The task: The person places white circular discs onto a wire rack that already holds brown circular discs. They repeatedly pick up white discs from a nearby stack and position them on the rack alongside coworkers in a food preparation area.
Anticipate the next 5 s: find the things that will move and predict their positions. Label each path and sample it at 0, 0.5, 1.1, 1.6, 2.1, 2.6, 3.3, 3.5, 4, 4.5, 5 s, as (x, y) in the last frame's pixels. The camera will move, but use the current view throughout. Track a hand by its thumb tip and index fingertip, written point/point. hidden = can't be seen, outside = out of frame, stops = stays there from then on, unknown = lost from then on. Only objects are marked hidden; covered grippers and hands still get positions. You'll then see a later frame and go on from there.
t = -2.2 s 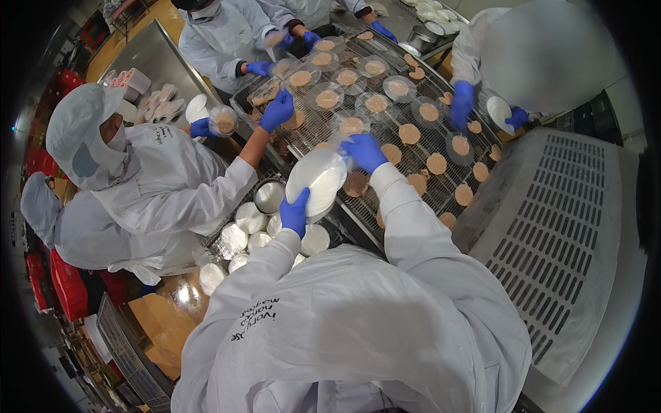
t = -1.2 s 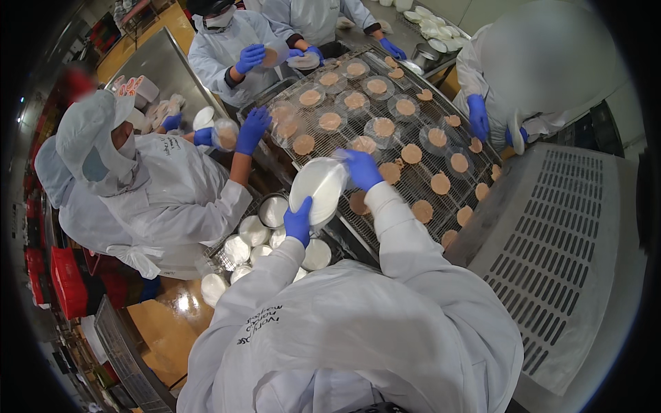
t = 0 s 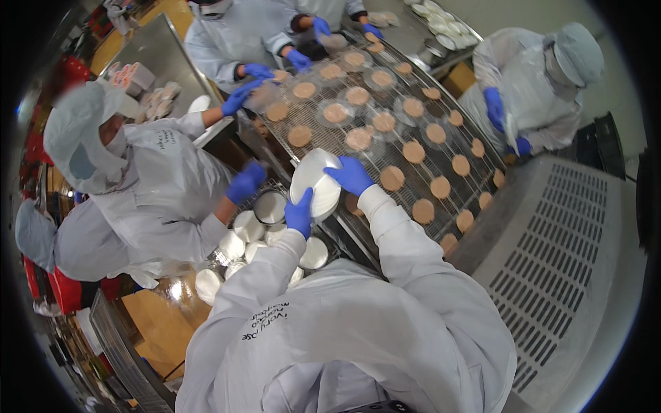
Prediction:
stack of white round sheets: (316, 186) (330, 206) (324, 194) (322, 189) (313, 194) (327, 235) (308, 202) (310, 188) (303, 172) (270, 210) (276, 218)
translucent round sheet: (317, 171) (408, 154) (374, 117) (374, 117) (374, 117) (374, 117) (374, 117) (374, 117) (374, 117) hidden hidden
translucent round sheet: hidden hidden hidden (327, 177) (419, 143) (324, 76) stops
translucent round sheet: hidden hidden hidden hidden hidden hidden hidden hidden (299, 150) (313, 147) (287, 136)
left hand: (310, 191)/(306, 189) (324, 210)/(316, 205) (315, 199)/(308, 197) (315, 194)/(311, 189) (306, 198)/(302, 193) (323, 238)/(317, 231) (302, 208)/(297, 204) (304, 191)/(299, 189) (295, 174)/(292, 172) (265, 217)/(262, 214) (269, 223)/(268, 219)
right hand: (329, 168)/(334, 162) (391, 158)/(390, 148) (382, 133)/(379, 116) (348, 168)/(348, 167) (416, 144)/(422, 131) (424, 176)/(420, 171) (401, 121)/(402, 120) (352, 140)/(354, 136) (319, 153)/(320, 147) (309, 159)/(308, 151) (315, 195)/(314, 177)

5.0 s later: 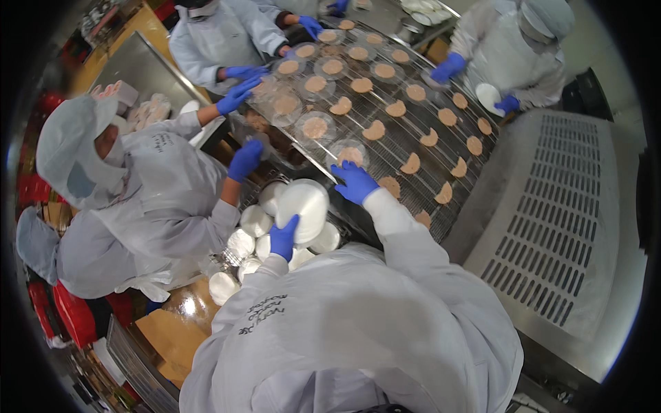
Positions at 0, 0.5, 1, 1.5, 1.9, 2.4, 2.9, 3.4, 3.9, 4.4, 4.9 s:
stack of white round sheets: (302, 211) (302, 217) (317, 216) (321, 209) (300, 216) (322, 243) (337, 275) (341, 291) (338, 311) (355, 285) (359, 283)
translucent round sheet: (348, 157) (340, 143) (340, 143) (340, 143) (340, 143) (340, 143) (340, 143) (340, 143) (340, 143) hidden hidden
translucent round sheet: hidden hidden hidden hidden (305, 191) (355, 222) (397, 244) (413, 251) (408, 276) (421, 287) (420, 285)
left hand: (297, 217)/(293, 213) (295, 222)/(294, 218) (311, 219)/(311, 215) (312, 210)/(308, 205) (296, 217)/(292, 213) (317, 249)/(314, 241) (335, 284)/(326, 269) (340, 296)/(338, 284) (334, 315)/(340, 303) (351, 295)/(357, 290) (359, 290)/(350, 279)
right hand: (340, 183)/(336, 165) (396, 224)/(397, 194) (407, 206)/(409, 181) (376, 207)/(378, 184) (329, 184)/(322, 183) (362, 210)/(352, 205) (394, 217)/(382, 212) (403, 226)/(393, 226) (396, 248)/(388, 245) (394, 271)/(384, 267) (389, 266)/(388, 261)

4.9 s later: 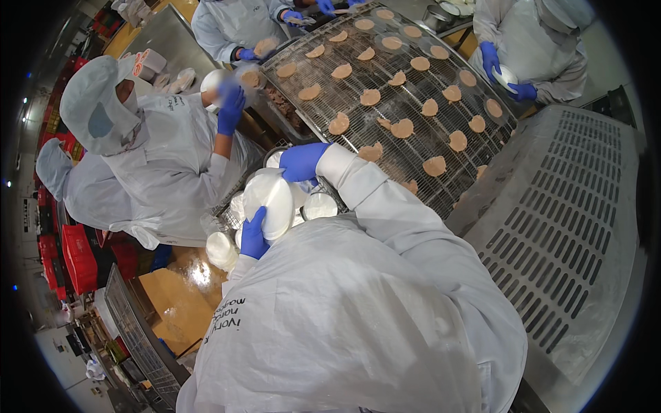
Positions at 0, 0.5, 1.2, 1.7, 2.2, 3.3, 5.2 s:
stack of white round sheets: (268, 204) (268, 207) (267, 214) (271, 221) (270, 216) (259, 149) (267, 166)
translucent round sheet: (295, 190) (294, 194) (281, 168) (476, 104) (426, 111) (275, 39) (275, 39)
translucent round sheet: hidden hidden hidden hidden hidden (263, 113) (301, 45)
left hand: (263, 209)/(263, 201) (264, 215)/(263, 205) (264, 222)/(262, 212) (270, 230)/(266, 219) (271, 226)/(265, 214) (251, 152)/(252, 153) (256, 164)/(258, 159)
right hand: (287, 179)/(294, 178) (285, 184)/(292, 181) (285, 158)/(266, 154) (469, 110)/(478, 105) (398, 114)/(404, 108) (274, 103)/(276, 107) (281, 135)/(282, 129)

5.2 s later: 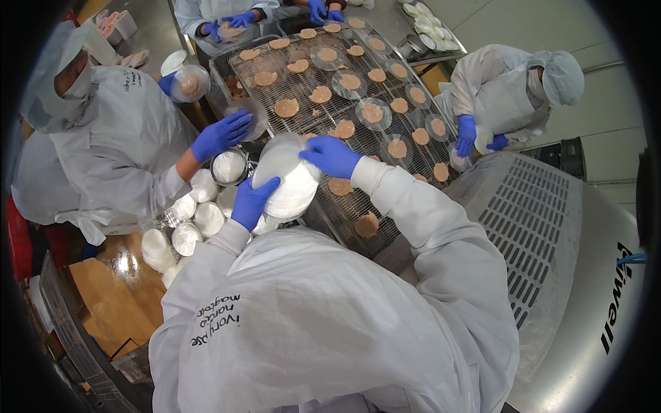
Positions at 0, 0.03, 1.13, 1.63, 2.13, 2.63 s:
stack of white round sheets: (286, 184) (290, 186) (265, 188) (283, 201) (320, 182) (344, 164)
translucent round sheet: (284, 160) (294, 156) (375, 112) stops
left hand: (278, 182)/(272, 174) (282, 185)/(275, 177) (258, 189)/(255, 184) (274, 206)/(269, 199) (313, 181)/(307, 174) (340, 164)/(331, 161)
right hand: (310, 156)/(306, 149) (317, 157)/(311, 150) (412, 120)/(409, 111) (409, 179)/(414, 175) (351, 156)/(344, 152) (407, 112)/(402, 112)

